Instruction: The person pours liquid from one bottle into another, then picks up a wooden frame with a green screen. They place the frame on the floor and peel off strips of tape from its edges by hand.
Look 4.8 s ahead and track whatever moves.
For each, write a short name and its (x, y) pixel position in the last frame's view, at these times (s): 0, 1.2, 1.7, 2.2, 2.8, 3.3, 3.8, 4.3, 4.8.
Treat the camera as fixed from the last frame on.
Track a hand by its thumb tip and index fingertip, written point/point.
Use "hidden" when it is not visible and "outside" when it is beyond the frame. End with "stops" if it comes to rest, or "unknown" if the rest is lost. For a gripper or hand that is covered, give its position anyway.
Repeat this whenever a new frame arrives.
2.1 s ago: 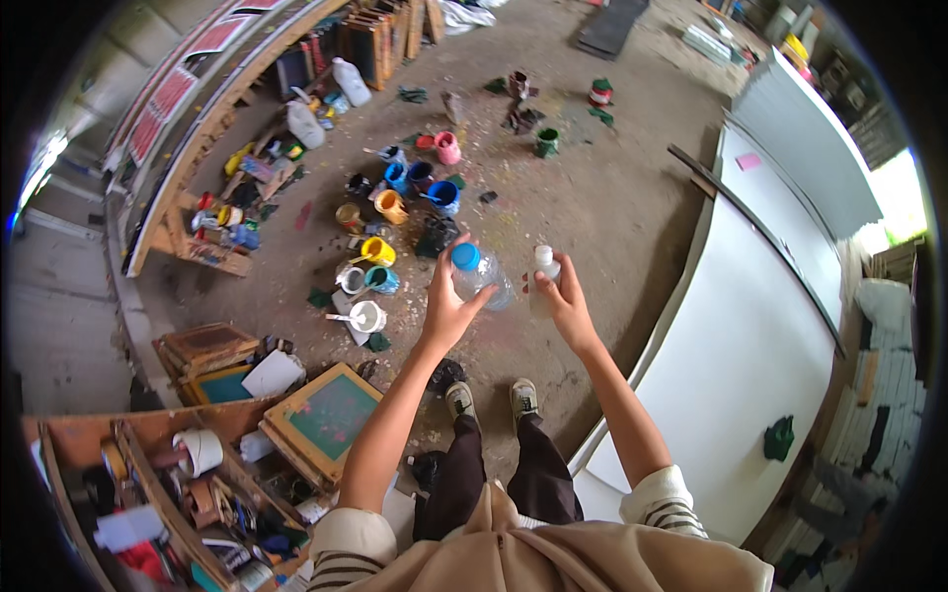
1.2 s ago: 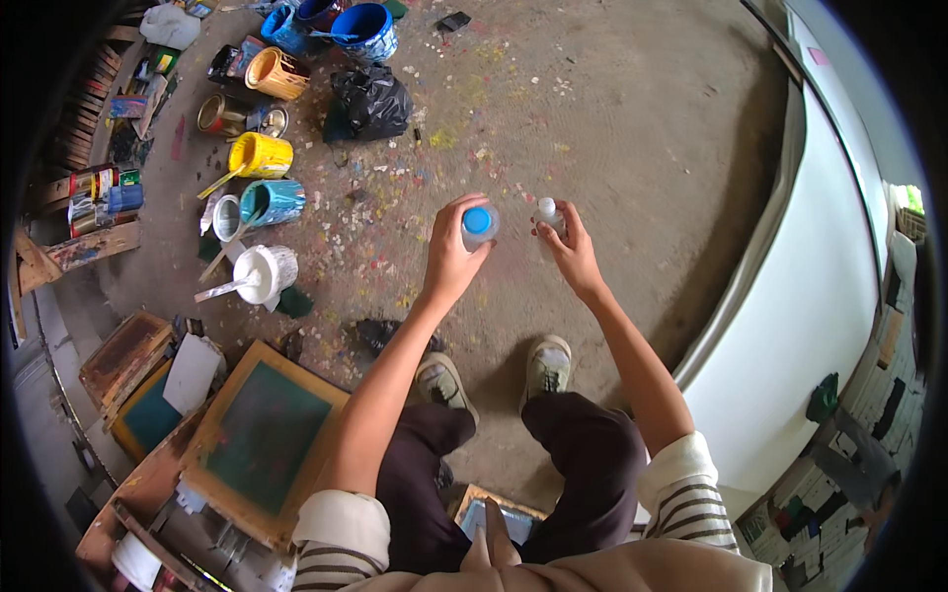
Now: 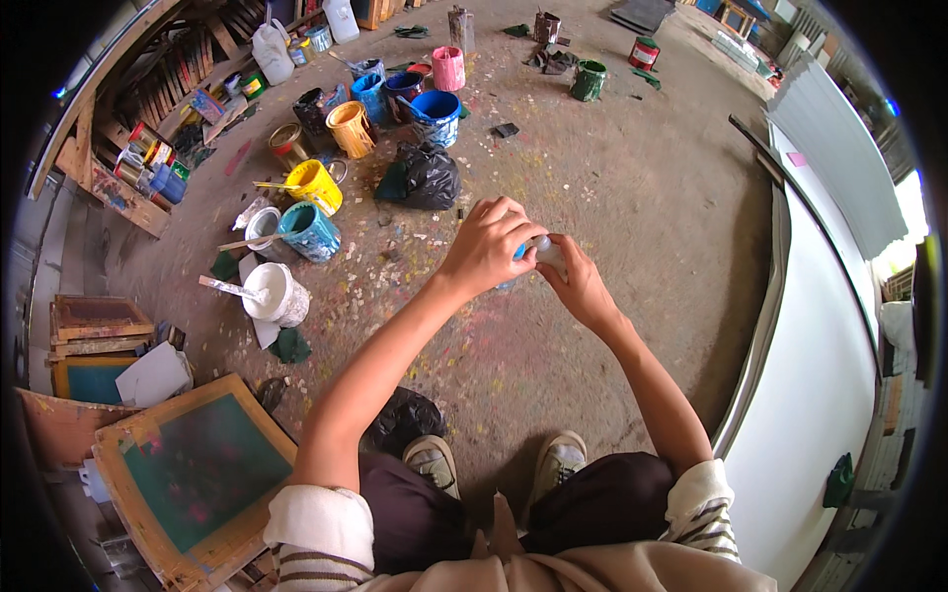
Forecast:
small translucent bottle: (552, 256) (533, 298) stops
left hand: (530, 248)/(543, 233) (516, 293)/(517, 276) (517, 303)/(516, 284) (516, 307)/(518, 289) (519, 309)/(515, 294) (520, 308)/(513, 293) (513, 307)/(508, 293) (511, 305)/(506, 295) (468, 297)/(460, 302)
right hand: (539, 268)/(548, 239) (528, 315)/(533, 288) (526, 316)/(533, 294) (529, 322)/(535, 299) (527, 324)/(532, 298) (527, 322)/(531, 295) (524, 323)/(528, 302) (525, 320)/(530, 300) (519, 316)/(526, 290)

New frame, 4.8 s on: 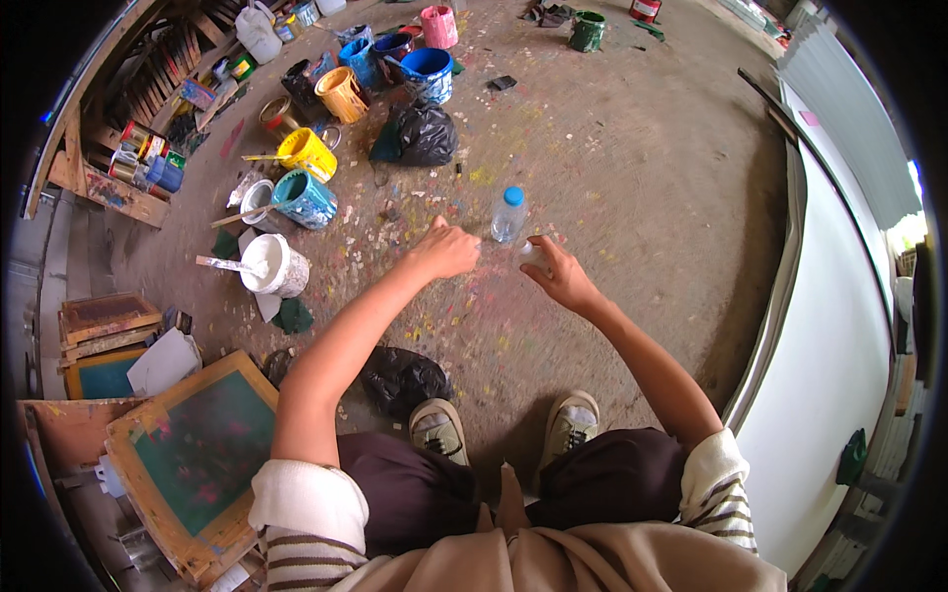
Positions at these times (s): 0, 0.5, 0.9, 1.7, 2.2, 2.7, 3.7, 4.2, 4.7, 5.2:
clear plastic water bottle: (508, 219) (508, 219) (508, 219) (510, 222) (534, 244) (543, 264) (556, 252) (546, 256) (541, 263) (523, 263)
blue bottle cap: (514, 195) (514, 195) (514, 195) (519, 198) (535, 218) (536, 237) (545, 234) (532, 234) (433, 272) hidden
small translucent bottle: (533, 256) (520, 270) (506, 255) (474, 257) hidden hidden hidden hidden (471, 258) (471, 261)
left hand: (467, 253)/(460, 258) (449, 273)/(446, 261) (508, 276)/(510, 233) (473, 268)/(476, 234) (536, 246)/(543, 206) (539, 236)/(535, 217) (561, 221)/(529, 214) (547, 244)/(539, 214) (444, 284)/(436, 264) (480, 270)/(470, 243)
right hand: (521, 270)/(529, 242) (507, 282)/(507, 257) (508, 267)/(515, 244) (507, 226)/(525, 192) (527, 253)/(535, 202) (523, 270)/(541, 224) (533, 270)/(563, 225) (526, 275)/(552, 231) (519, 272)/(541, 228) (507, 282)/(521, 242)

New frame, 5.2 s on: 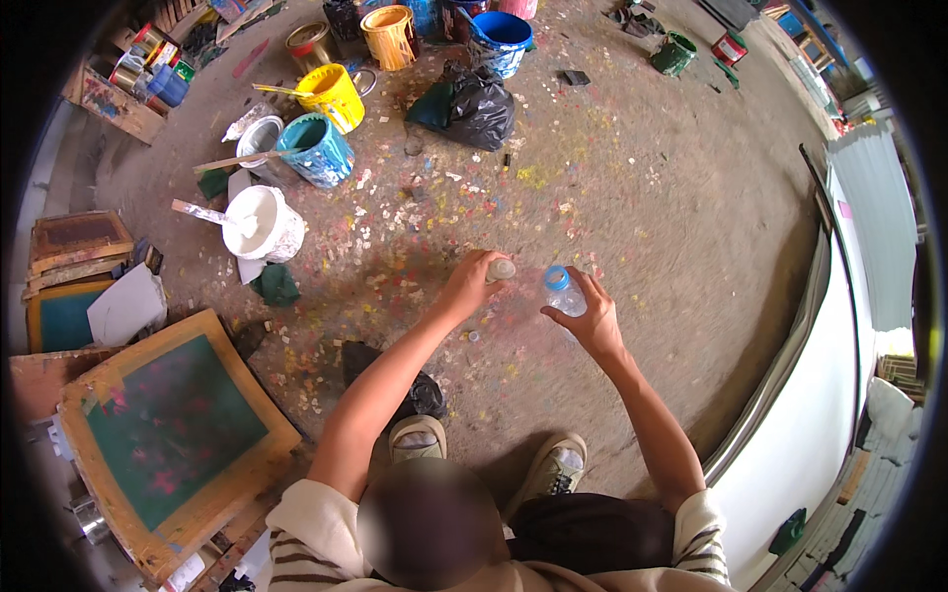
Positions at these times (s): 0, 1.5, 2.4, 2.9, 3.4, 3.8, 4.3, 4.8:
clear plastic water bottle: (567, 297) (620, 340) stops
small translucent bottle: (501, 269) (563, 308) stops
left hand: (510, 284)/(507, 251) (568, 332)/(569, 298) stops
right hand: (543, 313)/(567, 270) (608, 358)/(617, 310) stops

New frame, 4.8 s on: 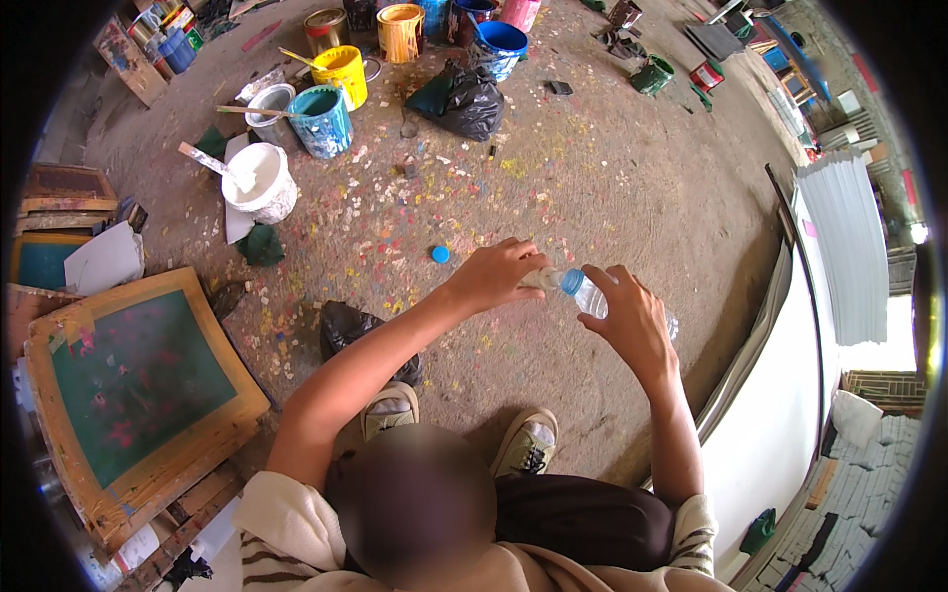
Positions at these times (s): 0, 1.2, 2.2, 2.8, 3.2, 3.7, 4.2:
clear plastic water bottle: (595, 299) (594, 298) (588, 294) (599, 257) (594, 257) (609, 263) (614, 259)
small translucent bottle: (541, 278) (541, 277) (534, 275) (520, 218) (533, 243) (533, 256) (533, 254)
left hand: (543, 299)/(546, 266) (541, 298)/(545, 266) (536, 295)/(539, 262) (527, 243)/(524, 207) (539, 268)/(539, 235) (540, 278)/(541, 247) (541, 276)/(542, 245)
right hand: (587, 320)/(588, 271) (588, 321)/(589, 271) (575, 316)/(581, 267) (573, 264)/(599, 218) (577, 274)/(586, 225) (583, 278)/(582, 232) (586, 278)/(583, 233)

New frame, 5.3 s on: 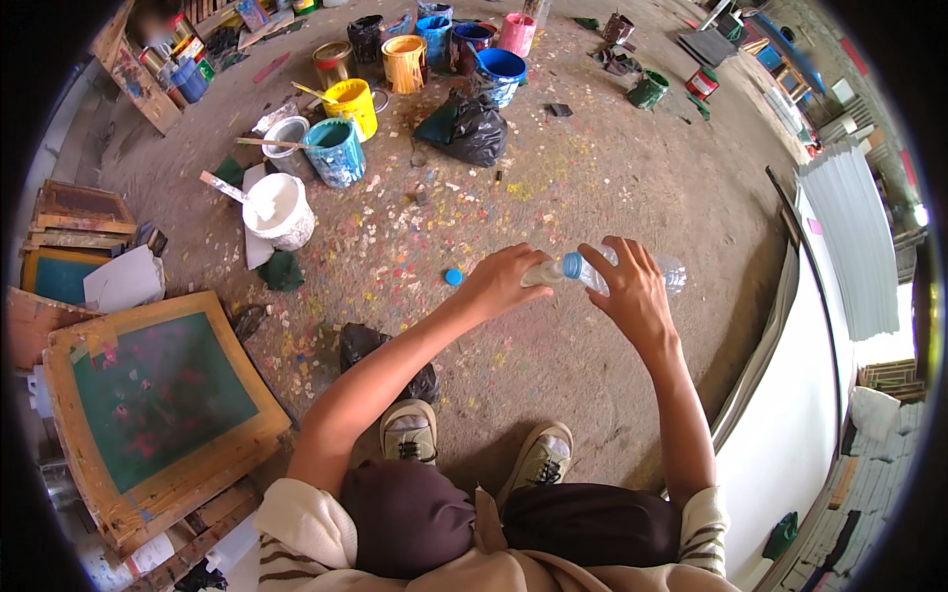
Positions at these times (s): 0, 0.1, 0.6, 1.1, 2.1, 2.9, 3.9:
clear plastic water bottle: (619, 271) (618, 266) (610, 268) (574, 268) (566, 300) (571, 324) (558, 309)
blue bottle cap: (453, 277) (453, 277) (453, 277) (456, 265) (462, 242) (576, 264) (559, 253)
small translucent bottle: (542, 272) (541, 266) (537, 266) (494, 240) stops
left hand: (549, 292)/(546, 264) (549, 289)/(546, 260) (545, 286)/(541, 257) (506, 254)/(505, 234) (470, 254)/(462, 237) (556, 272)/(568, 252) (535, 259)/(531, 236)
right hand: (595, 291)/(585, 248) (596, 288)/(585, 245) (588, 287)/(580, 240) (556, 264)/(580, 230) (541, 303)/(565, 260) (558, 306)/(567, 267) (565, 290)/(560, 267)

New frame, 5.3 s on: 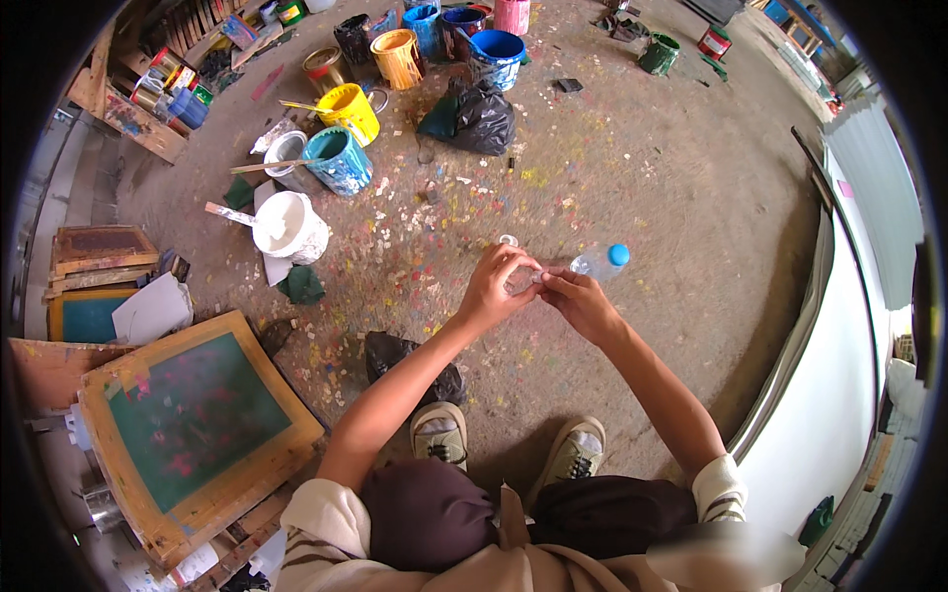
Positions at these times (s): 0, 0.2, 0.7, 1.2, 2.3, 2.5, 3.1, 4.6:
clear plastic water bottle: (595, 265) (595, 265) (595, 265) (595, 265) (631, 206) (654, 58) hidden hidden
blue bottle cap: (618, 255) (618, 255) (618, 255) (618, 255) (658, 201) (694, 14) hidden hidden
small translucent bottle: (508, 243) (508, 243) (501, 252) (521, 252) (523, 189) (523, 189) hidden hidden
small white bottle cap: (539, 277) (533, 268) (508, 242) (534, 232) (530, 200) (530, 200) hidden hidden
left hand: (536, 286)/(534, 267) (520, 274)/(505, 240) (513, 270)/(506, 243) (530, 265)/(525, 251) (517, 246)/(501, 214) (534, 153)/(500, 94) unknown
right hand: (550, 275)/(538, 272) (538, 271)/(534, 264) (514, 254)/(512, 238) (545, 248)/(538, 225) (644, 231)/(645, 185) (667, 93)/(665, 30) unknown

